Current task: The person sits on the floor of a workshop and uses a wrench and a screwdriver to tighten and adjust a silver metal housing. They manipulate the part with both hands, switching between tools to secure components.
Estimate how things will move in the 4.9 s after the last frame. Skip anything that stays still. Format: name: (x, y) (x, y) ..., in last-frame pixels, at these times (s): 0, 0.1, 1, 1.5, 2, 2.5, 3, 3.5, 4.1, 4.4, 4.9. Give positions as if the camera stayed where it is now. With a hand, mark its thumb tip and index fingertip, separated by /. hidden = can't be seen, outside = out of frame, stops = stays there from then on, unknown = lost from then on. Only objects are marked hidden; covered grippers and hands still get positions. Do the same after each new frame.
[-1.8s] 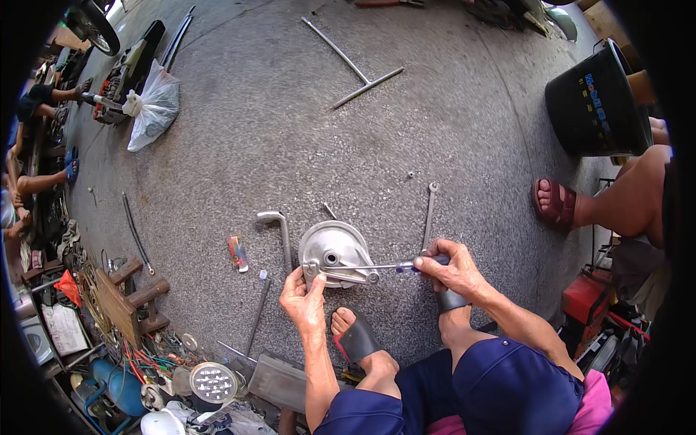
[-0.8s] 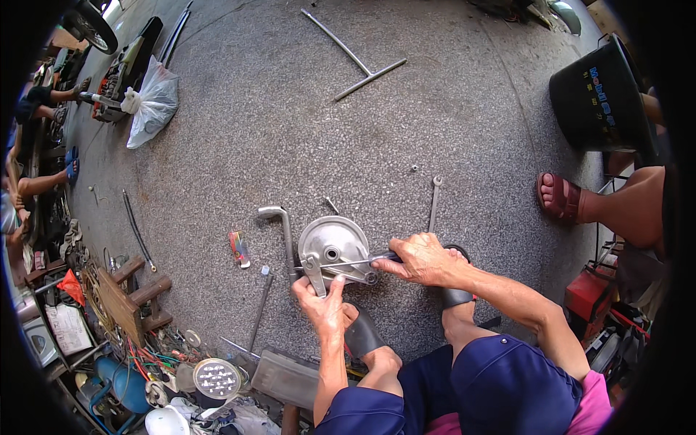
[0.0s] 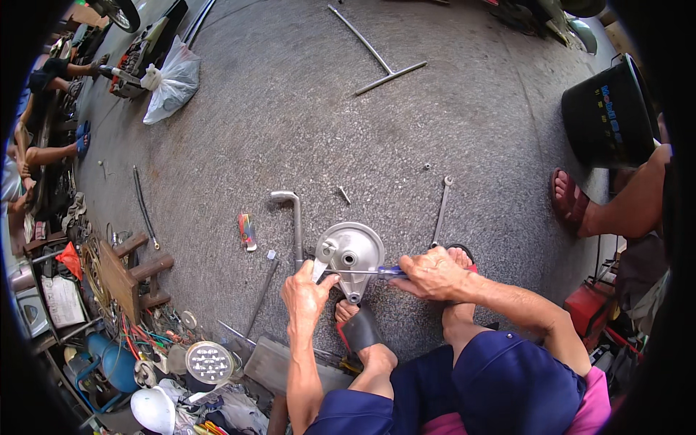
blue-handled screwdriver: (372, 272) (381, 271) (390, 244) (395, 244) (379, 255) (374, 267) (374, 260) (367, 259) stops
left hand: (338, 277)/(317, 274) (336, 278)/(315, 273) (326, 276)/(310, 264) (325, 279)/(310, 265) (325, 276)/(317, 263) (331, 279)/(318, 274) (327, 274)/(316, 270) (306, 260)/(309, 273) (302, 257)/(305, 272) (302, 248)/(306, 266) (294, 251)/(300, 264)
right hand: (395, 283)/(415, 271) (405, 284)/(426, 270) (408, 242)/(414, 256) (405, 248)/(426, 253) (392, 265)/(425, 269) (388, 278)/(413, 275) (388, 269)/(410, 262) (377, 270)/(404, 266) (376, 270)/(403, 268) (377, 269)/(405, 270) (373, 273)/(401, 276)

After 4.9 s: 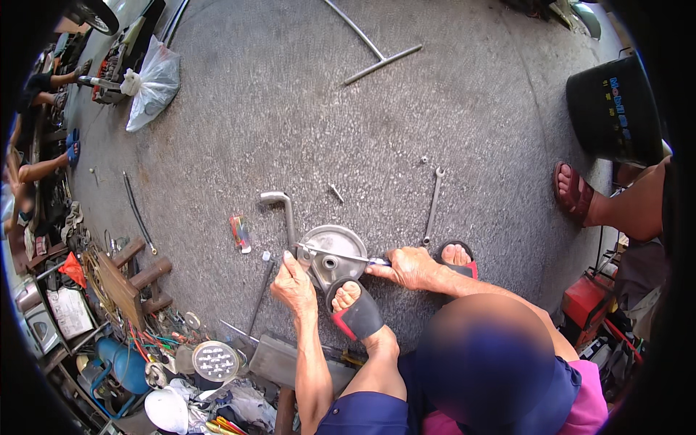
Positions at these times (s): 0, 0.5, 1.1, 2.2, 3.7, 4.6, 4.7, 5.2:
blue-handled screwdriver: (361, 259) (351, 271) (349, 260) (365, 259) (368, 259) (454, 188) (462, 189) (384, 258)
round silver metal housing with lever arm: (332, 258) (327, 261) (331, 254) (353, 236) (353, 241) (376, 219) stops
left hand: (287, 255)/(295, 266) (285, 254)/(293, 266) (287, 249)/(290, 266) (316, 249)/(323, 264) (330, 265)/(343, 274) (343, 224)/(344, 227) (343, 228)/(345, 229) (353, 237)/(357, 234)
right hand: (369, 274)/(397, 273) (361, 283)/(393, 292) (358, 275)/(388, 288) (372, 289)/(387, 288) (379, 274)/(399, 261) (468, 233)/(480, 204) (476, 241)/(487, 207) (418, 302)/(410, 280)

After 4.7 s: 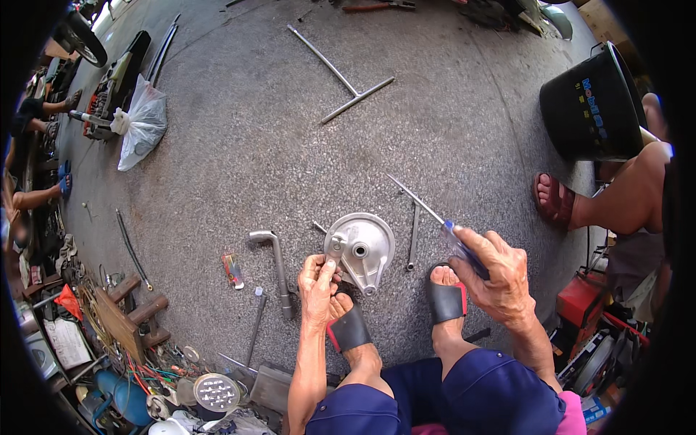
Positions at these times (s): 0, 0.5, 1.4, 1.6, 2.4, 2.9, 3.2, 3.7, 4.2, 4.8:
blue-handled screwdriver: (437, 217) (366, 288) (361, 280) (362, 290) (352, 272) (370, 271) (390, 215) (385, 244) (376, 286) (372, 299)
round silver metal housing with lever arm: (360, 249) (363, 248) (361, 248) (361, 248) (359, 247) (354, 247) (354, 245) (352, 246) (351, 273) (347, 277)
left hand: (330, 260)/(332, 260) (340, 267)/(343, 265) (350, 277)/(353, 267) (350, 278)/(353, 268) (348, 278)/(352, 267) (337, 277)/(342, 268) (329, 274)/(335, 264) (312, 255)/(317, 260) (320, 302)/(331, 308) (321, 303)/(331, 312)
right hand: (454, 264)/(461, 232) (401, 326)/(390, 307) (395, 320)/(378, 300) (393, 330)/(378, 307) (385, 308)/(371, 291) (408, 301)/(394, 283) (427, 233)/(420, 225) (414, 248)/(414, 256) (401, 293)/(411, 296) (389, 301)/(406, 305)

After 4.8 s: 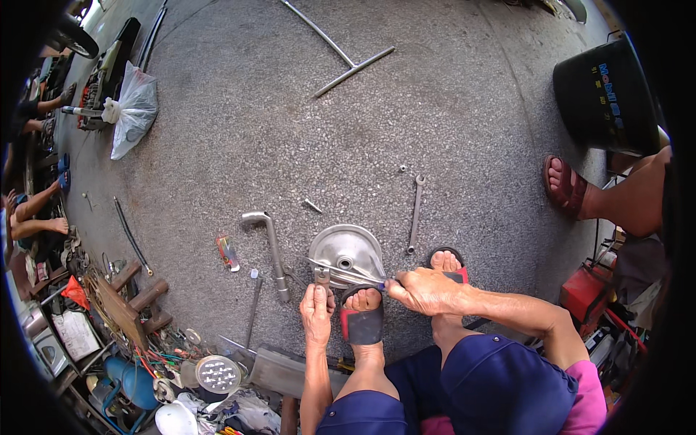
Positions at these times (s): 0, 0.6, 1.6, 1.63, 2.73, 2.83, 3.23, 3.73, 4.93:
blue-handled screwdriver: (370, 282) (368, 276) (368, 276) (367, 275) (390, 287) (386, 294) (371, 298) (341, 301) (343, 321)
left hand: (317, 285)/(328, 294) (327, 287)/(330, 290) (333, 288)/(340, 292) (332, 289)/(339, 293) (331, 283)/(326, 277) (332, 281)/(327, 276) (331, 285)/(327, 277) (327, 288)/(328, 276) (326, 292)/(326, 280)
right hand: (387, 286)/(406, 289) (386, 286)/(399, 285) (386, 294)/(407, 284) (386, 295)/(407, 286) (425, 310)/(412, 286) (422, 316)/(407, 294) (411, 322)/(394, 297) (376, 335)/(351, 316) (375, 379)/(372, 366)

